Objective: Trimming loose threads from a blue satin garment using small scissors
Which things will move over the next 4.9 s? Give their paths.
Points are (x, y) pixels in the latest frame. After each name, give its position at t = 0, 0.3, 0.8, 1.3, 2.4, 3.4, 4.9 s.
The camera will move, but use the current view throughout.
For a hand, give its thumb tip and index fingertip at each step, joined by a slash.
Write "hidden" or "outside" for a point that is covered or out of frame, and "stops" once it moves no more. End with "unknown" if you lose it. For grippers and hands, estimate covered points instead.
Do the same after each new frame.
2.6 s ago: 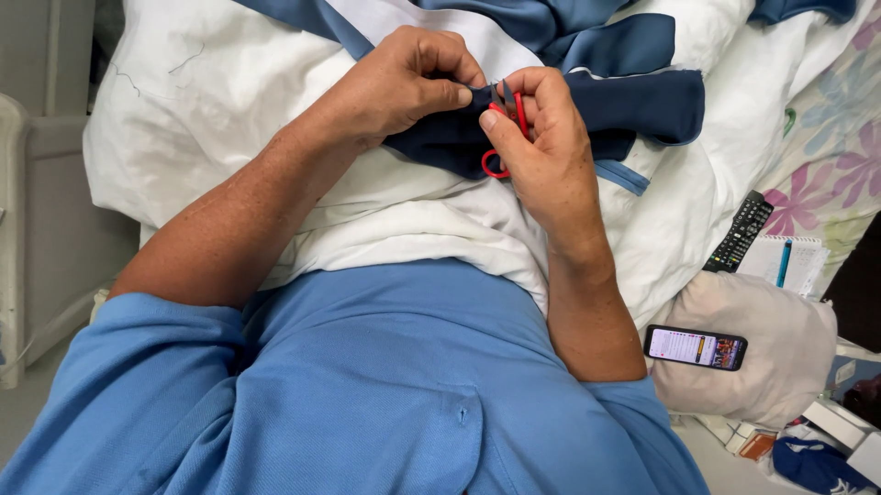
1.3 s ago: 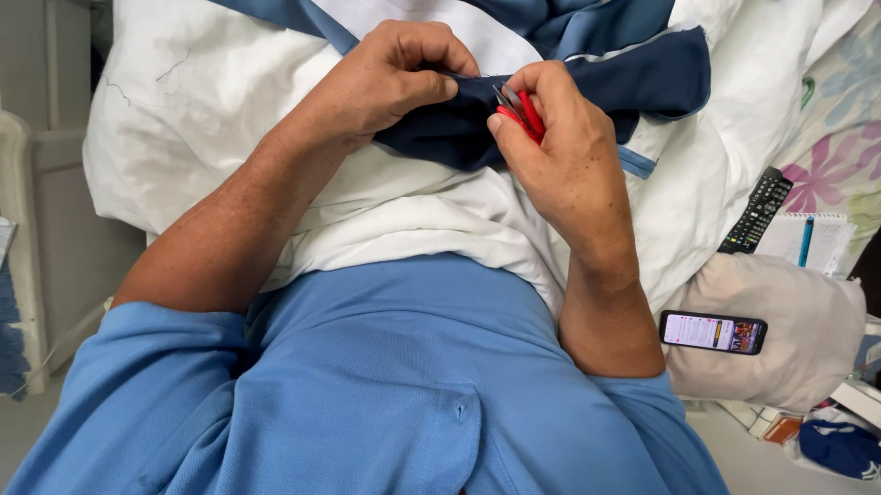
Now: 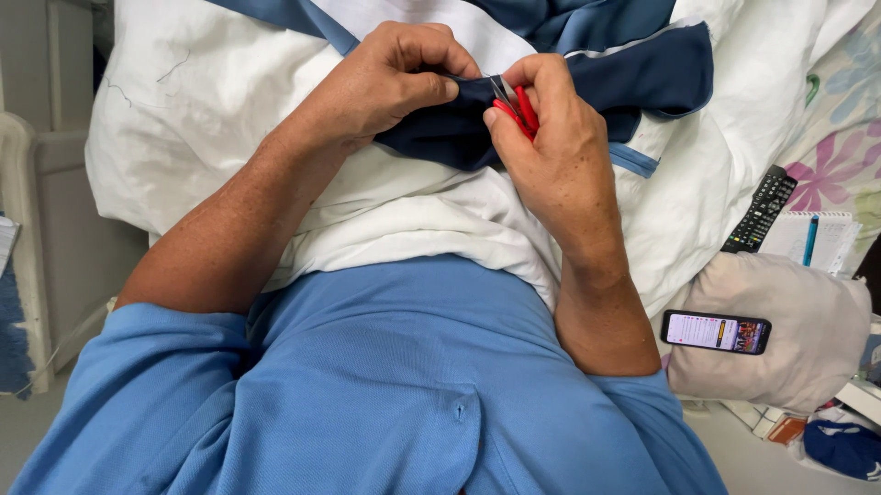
small red thread scissors: (516, 110) (514, 112) (512, 111) (503, 130) (563, 99) (526, 115) (519, 127)
left hand: (450, 93)/(476, 90) (451, 91)/(476, 90) (451, 93)/(477, 90) (449, 98)/(476, 95) (468, 104)/(481, 95) stops
right hand: (495, 113)/(509, 92) (494, 118)/(507, 94) (494, 115)/(508, 95) (480, 106)/(496, 82) (541, 91)/(551, 60) (512, 123)/(523, 93) (509, 101)/(516, 75)

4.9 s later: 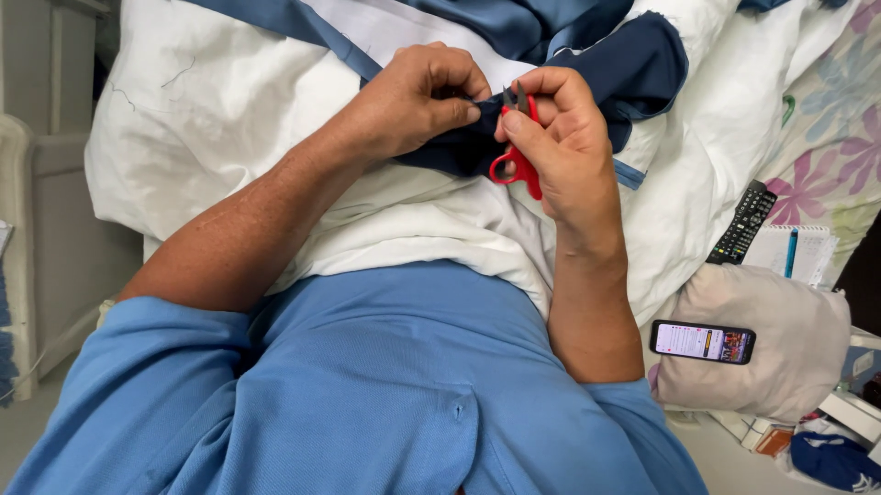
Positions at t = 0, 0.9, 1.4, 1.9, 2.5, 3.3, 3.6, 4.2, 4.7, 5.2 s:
small red thread scissors: (519, 140) (546, 133) (539, 132) (537, 132) (519, 132) (524, 153) (527, 154) (529, 148) (536, 155) (613, 112)
blue satin garment: (516, 62) (527, 69) (530, 74) (529, 75) (520, 67) (514, 64) (514, 66) (514, 66) (513, 66) (532, 78)
left hand: (470, 115)/(484, 110) (468, 117)/(499, 112) (470, 115)/(501, 112) (470, 117)/(501, 114) (473, 116)/(494, 116) (468, 115)/(491, 120) (469, 113)/(490, 115) (463, 115)/(491, 119) (466, 118)/(493, 121) (470, 122)/(496, 129)
right hand: (510, 115)/(517, 91) (526, 130)/(534, 107) (523, 135)/(529, 116) (522, 134)/(528, 117) (507, 120)/(519, 96) (516, 123)/(522, 99) (516, 127)/(521, 97) (521, 121)/(527, 94) (529, 131)/(529, 98) (591, 93)/(615, 60)

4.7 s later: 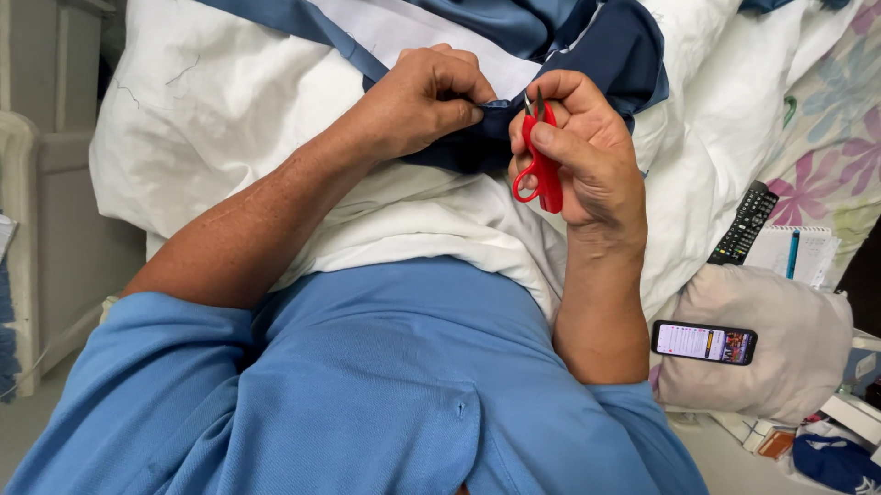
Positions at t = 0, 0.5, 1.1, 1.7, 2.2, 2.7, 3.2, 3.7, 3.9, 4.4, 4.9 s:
small red thread scissors: (540, 151) (617, 109) (598, 102) (555, 142) (551, 140) (549, 139) (537, 130) (581, 135) (545, 156) (557, 138) outside
blue satin garment: (516, 62) (536, 74) (538, 79) (541, 73) (539, 76) (540, 76) (546, 69) (552, 71) (554, 70) (554, 63) (485, 2)
left hand: (468, 114)/(496, 117) (473, 118)/(499, 125) (497, 125)/(500, 122) (489, 116)/(512, 114) (492, 117)/(515, 114) (490, 119)/(515, 118) (495, 119)/(517, 118) (494, 97)/(525, 94) (504, 92)/(533, 75) (501, 79)/(534, 60) (485, 64)/(515, 49)
right hand: (533, 127)/(533, 94) (596, 89)/(620, 56) (570, 105)/(581, 69) (539, 145)/(543, 115) (536, 145)/(542, 116) (537, 143)/(545, 119) (531, 143)/(545, 89) (548, 123)/(575, 97) (510, 123)/(531, 139) (525, 115)/(519, 131) outside

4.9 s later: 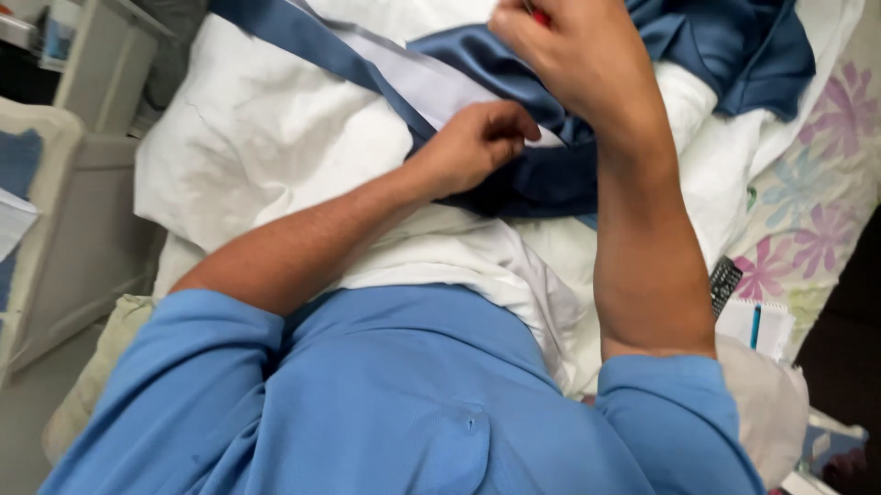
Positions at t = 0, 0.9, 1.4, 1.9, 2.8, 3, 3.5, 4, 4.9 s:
small red thread scissors: (538, 16) (612, 119) (612, 173) (581, 197) (557, 196) (556, 195) (555, 193) (555, 193) (552, 214)
blue satin garment: (516, 103) (551, 148) (548, 167) (547, 159) (550, 154) stops
left hand: (509, 148)/(536, 141) (519, 151)/(523, 139) (517, 162)/(519, 156) (512, 164)/(524, 161) (518, 167)/(531, 166) stops
right hand: (514, 25)/(546, 27) (571, 127)/(553, 124) (585, 170)/(562, 161) (554, 198)/(572, 174) (540, 197)/(549, 191) (543, 196)/(552, 187) (543, 194)/(552, 184) (541, 193)/(553, 184) (540, 191)/(558, 175)

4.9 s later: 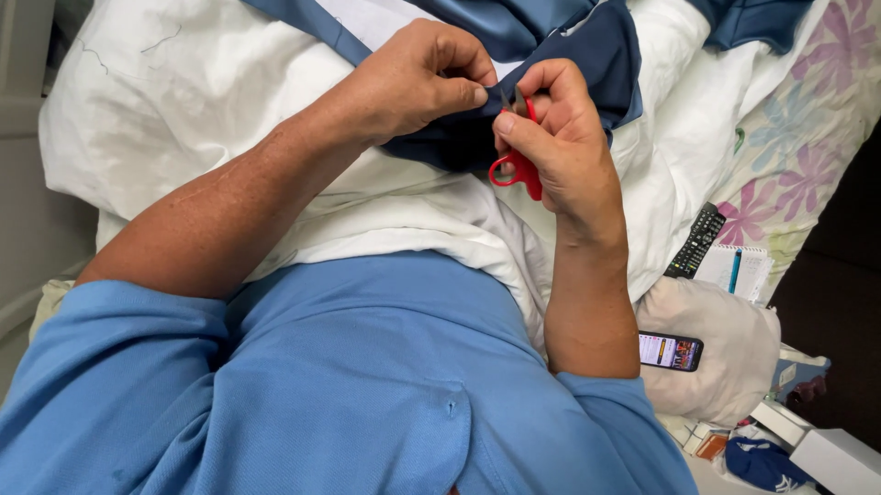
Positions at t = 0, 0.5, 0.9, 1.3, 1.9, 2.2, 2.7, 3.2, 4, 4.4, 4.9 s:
small red thread scissors: (518, 148) (541, 131) (528, 132) (527, 132) (526, 131) (528, 132) (526, 131) (524, 142) (527, 149) (532, 161) (549, 137)
left hand: (478, 96)/(492, 97) (465, 107)/(494, 112) (462, 108)/(492, 111) (462, 110)/(490, 113) (465, 108)/(491, 111) (466, 109)/(493, 110) (468, 109)/(493, 110) (465, 109)/(492, 110) (463, 105)/(487, 106) (456, 108)/(481, 107) (478, 108)/(489, 115)
right hand: (502, 119)/(523, 98) (520, 132)/(534, 112) (510, 135)/(520, 118) (513, 136)/(516, 119) (514, 135)/(519, 120) (513, 136)/(517, 119) (511, 135)/(518, 118) (508, 129)/(524, 104) (509, 124)/(524, 96) (517, 131)/(532, 106) (529, 138)/(534, 117)

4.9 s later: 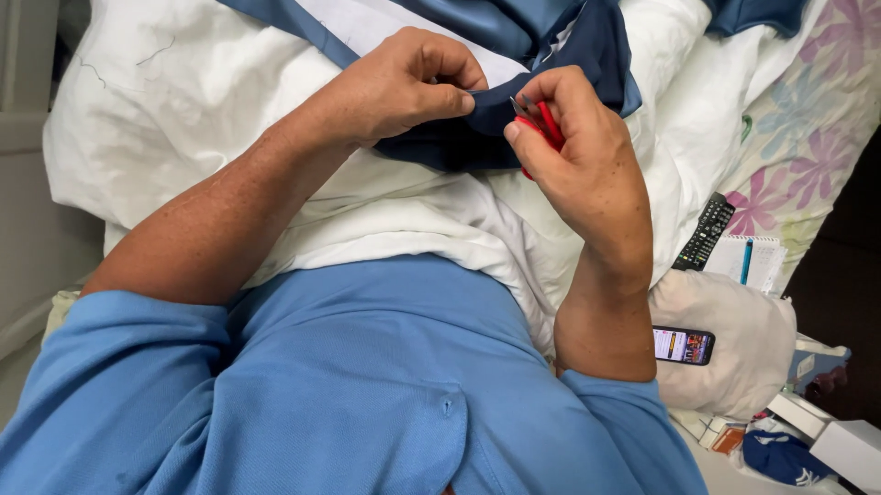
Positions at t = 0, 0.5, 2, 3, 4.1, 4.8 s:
small red thread scissors: (538, 129) (535, 128) (519, 130) (594, 145) (577, 124) (571, 127)
blue satin garment: (507, 71) (512, 73) (501, 65) (526, 66) (549, 63) (548, 66)
left hand: (467, 103)/(479, 110) (467, 105)/(486, 108) (465, 110)/(472, 116) (473, 111)/(483, 117) (526, 93)/(521, 99) (527, 102)/(522, 109)
right hand: (518, 131)/(523, 109) (518, 132)/(525, 116) (497, 121)/(510, 99) (573, 107)/(585, 72) (560, 133)/(566, 117) (557, 132)/(562, 114)

